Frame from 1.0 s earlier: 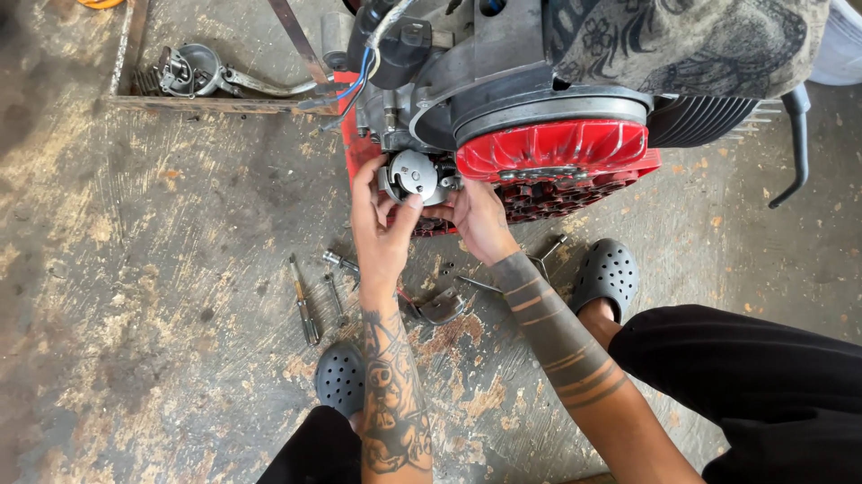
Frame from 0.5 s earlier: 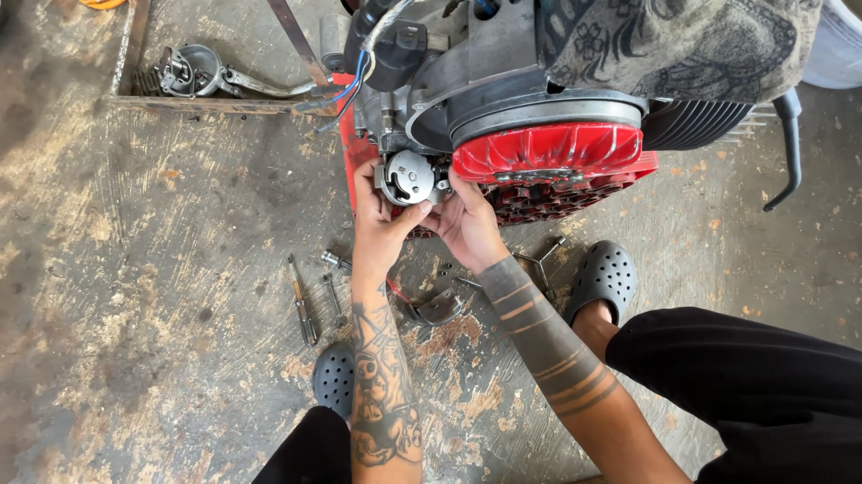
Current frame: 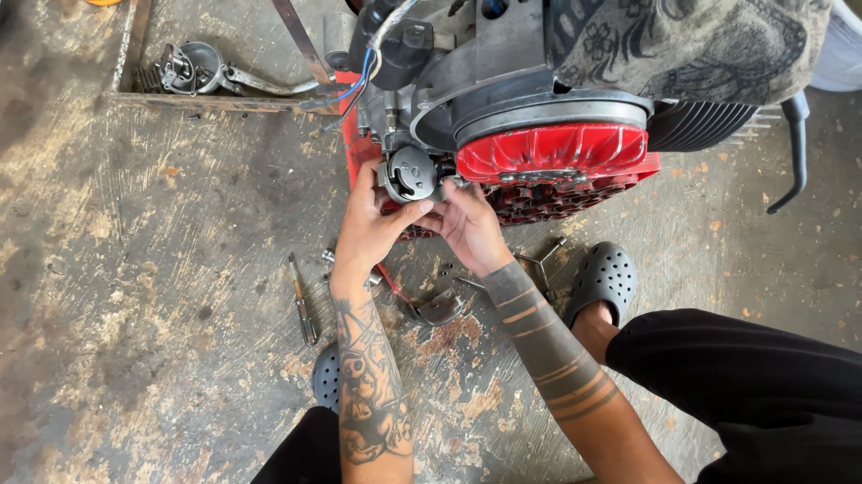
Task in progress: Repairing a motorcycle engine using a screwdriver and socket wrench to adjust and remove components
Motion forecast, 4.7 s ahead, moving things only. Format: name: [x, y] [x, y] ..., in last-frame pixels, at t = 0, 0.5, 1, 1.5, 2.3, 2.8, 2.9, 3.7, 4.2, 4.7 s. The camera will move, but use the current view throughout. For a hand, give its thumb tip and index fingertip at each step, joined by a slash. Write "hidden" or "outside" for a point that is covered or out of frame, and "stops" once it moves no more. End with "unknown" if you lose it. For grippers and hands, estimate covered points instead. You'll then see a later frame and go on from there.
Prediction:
silver gear selector with round disc: [411, 175] [411, 174] [416, 181] [415, 178] [429, 180] [429, 181] [430, 180] [421, 182] [429, 195] [426, 206]
left hand: [436, 210]/[401, 165] [430, 206]/[382, 158] [433, 210]/[387, 166] [425, 192]/[396, 161] [432, 135]/[401, 168] [432, 136]/[401, 170] [430, 137]/[401, 169] [435, 215]/[401, 167] [448, 231]/[410, 181] [410, 230]/[401, 189]
right hand: [449, 179]/[445, 169] [440, 200]/[452, 169] [450, 199]/[460, 167] [457, 200]/[457, 169] [516, 184]/[460, 156] [518, 180]/[461, 154] [516, 182]/[457, 157] [442, 223]/[464, 203] [440, 228]/[464, 182] [427, 240]/[455, 180]

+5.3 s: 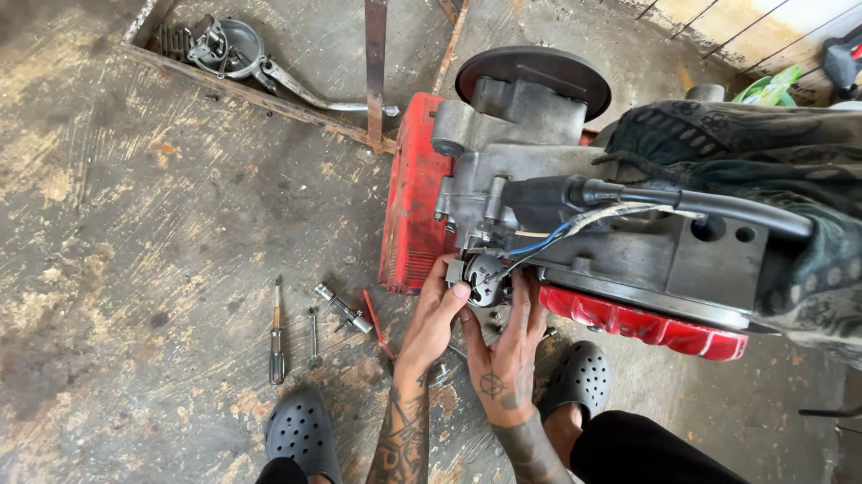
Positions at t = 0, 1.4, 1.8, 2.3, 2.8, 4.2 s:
silver gear selector with round disc: [483, 280] [479, 276] [480, 278] [482, 276] [493, 287] [480, 310]
left hand: [465, 286]/[473, 264] [456, 249]/[473, 247] [447, 244]/[474, 245] [444, 236]/[480, 251] [528, 270]/[478, 269] [473, 273]/[449, 303]
right hand: [463, 318]/[515, 275] [457, 298]/[521, 270] [481, 300]/[525, 275] [502, 308]/[527, 272] [550, 312]/[524, 282] [541, 307]/[504, 327]

